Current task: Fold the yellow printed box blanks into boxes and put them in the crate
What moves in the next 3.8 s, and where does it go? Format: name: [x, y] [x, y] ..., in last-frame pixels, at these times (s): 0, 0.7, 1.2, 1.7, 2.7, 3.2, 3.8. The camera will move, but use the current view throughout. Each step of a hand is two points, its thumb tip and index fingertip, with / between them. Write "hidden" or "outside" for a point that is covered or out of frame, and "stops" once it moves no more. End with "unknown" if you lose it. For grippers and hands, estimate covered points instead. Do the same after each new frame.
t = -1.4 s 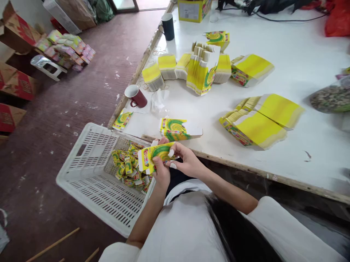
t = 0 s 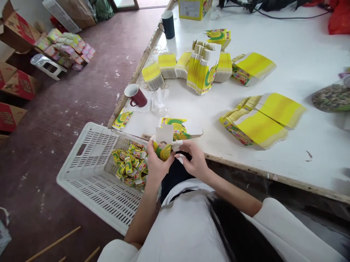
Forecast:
yellow printed box blank: [163, 146] [168, 149] [175, 148] [168, 147] [170, 151] [171, 150] [177, 152]
left hand: [174, 152]/[155, 138] [176, 155]/[160, 144] [173, 152]/[175, 146] [174, 153]/[161, 142] [173, 156]/[166, 144] [175, 157]/[165, 144] [180, 158]/[170, 146]
right hand: [178, 152]/[178, 144] [183, 147]/[178, 146] [183, 148]/[181, 145] [179, 148]/[179, 148] [176, 151]/[169, 140] [176, 156]/[172, 149] [179, 148]/[176, 137]

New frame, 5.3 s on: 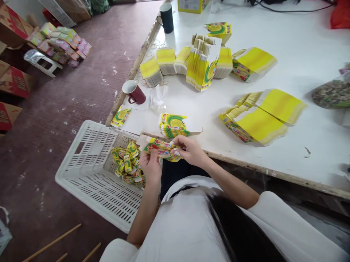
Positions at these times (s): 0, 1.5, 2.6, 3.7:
yellow printed box blank: [161, 148] [174, 148] [172, 150] [169, 146]
left hand: [155, 148]/[157, 143] [181, 156]/[168, 142] [175, 156]/[168, 144] [162, 146]/[156, 141]
right hand: [171, 152]/[172, 149] [179, 139]/[169, 137] [176, 152]/[166, 141] [176, 152]/[173, 142]

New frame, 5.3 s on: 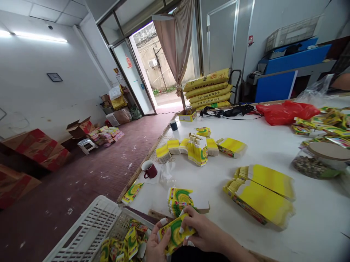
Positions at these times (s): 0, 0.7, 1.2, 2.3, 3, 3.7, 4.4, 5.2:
yellow printed box blank: [176, 233] [177, 229] [178, 233] [180, 219] [181, 221] [185, 221] [181, 221] [180, 218]
left hand: [172, 226]/[165, 220] [173, 224]/[169, 220] [171, 227]/[171, 225] [173, 219]/[167, 216] [176, 223]/[170, 219] [181, 223]/[177, 218] [177, 221]/[170, 216] [172, 231]/[166, 231]

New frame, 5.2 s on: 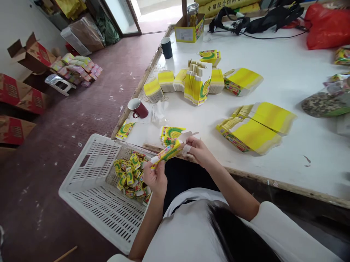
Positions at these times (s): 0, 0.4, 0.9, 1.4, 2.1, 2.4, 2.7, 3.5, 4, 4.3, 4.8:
yellow printed box blank: [170, 151] [172, 154] [169, 150] [174, 153] [175, 153] [169, 156] [169, 154] [173, 155] [174, 155] [173, 157] hidden
left hand: [161, 161]/[156, 160] [165, 163]/[160, 164] [159, 156]/[153, 154] [168, 156]/[162, 151] [169, 155]/[164, 151] [167, 154]/[160, 149] [165, 152]/[158, 148] [168, 155]/[161, 153] [169, 156]/[162, 153] [171, 158]/[165, 154] [126, 173]/[116, 174]
right hand: [180, 145]/[186, 146] [186, 145]/[186, 144] [180, 149]/[181, 151] [183, 145]/[172, 143] [182, 142]/[175, 137] [176, 162]/[172, 140] [181, 157]/[171, 152] [183, 150]/[178, 134] [182, 146]/[176, 135] [179, 147]/[174, 138] [182, 138]/[183, 136]

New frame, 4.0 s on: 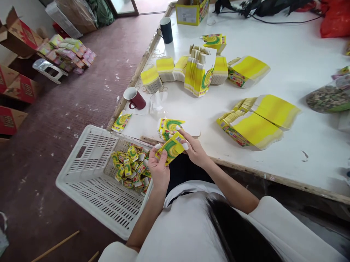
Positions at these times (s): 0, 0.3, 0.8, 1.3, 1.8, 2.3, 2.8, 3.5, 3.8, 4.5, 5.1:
yellow printed box blank: [175, 126] [175, 126] [175, 131] [160, 146] [152, 156] [161, 153] [165, 158] [169, 151] [168, 153] [171, 149] [173, 152]
left hand: [166, 150]/[159, 146] [169, 151]/[162, 147] [123, 166]/[112, 167] [159, 151]/[160, 145] [148, 154]/[160, 147] [157, 149]/[156, 149] [171, 174]/[167, 148] [179, 157]/[166, 147] [182, 158]/[162, 147] [176, 153]/[165, 146] [174, 157]/[164, 147]
right hand: [181, 140]/[174, 128] [177, 141]/[172, 131] [180, 132]/[181, 129] [178, 147]/[177, 145] [164, 167]/[169, 162] [168, 156]/[170, 150] [173, 158]/[168, 163] [177, 146]/[178, 139] [171, 149]/[171, 150] [177, 151]/[181, 151] [177, 153]/[179, 155]

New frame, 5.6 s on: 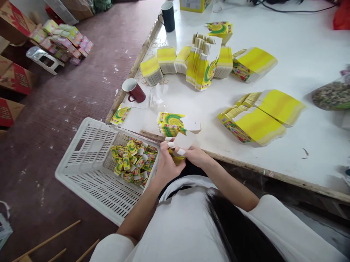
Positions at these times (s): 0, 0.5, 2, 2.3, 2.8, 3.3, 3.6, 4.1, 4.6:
yellow printed box blank: [178, 151] [177, 149] [177, 145] [176, 145] [154, 149] hidden hidden hidden hidden
yellow printed box blank: [177, 122] [177, 122] [177, 122] [177, 122] [177, 122] [167, 130] [146, 150] [152, 149] [164, 149]
left hand: [182, 156]/[172, 144] [182, 158]/[174, 146] [180, 152]/[172, 138] [181, 152]/[171, 138] [160, 155]/[147, 144] [164, 153]/[159, 144] [133, 151]/[153, 137] [154, 147]/[160, 143] [156, 144]/[159, 140]
right hand: [178, 149]/[168, 141] [174, 153]/[166, 146] [180, 152]/[175, 134] [179, 144]/[175, 128] [173, 141]/[176, 124] [179, 137]/[178, 132] [160, 168]/[166, 154] [162, 160]/[167, 148] [169, 151]/[175, 145]

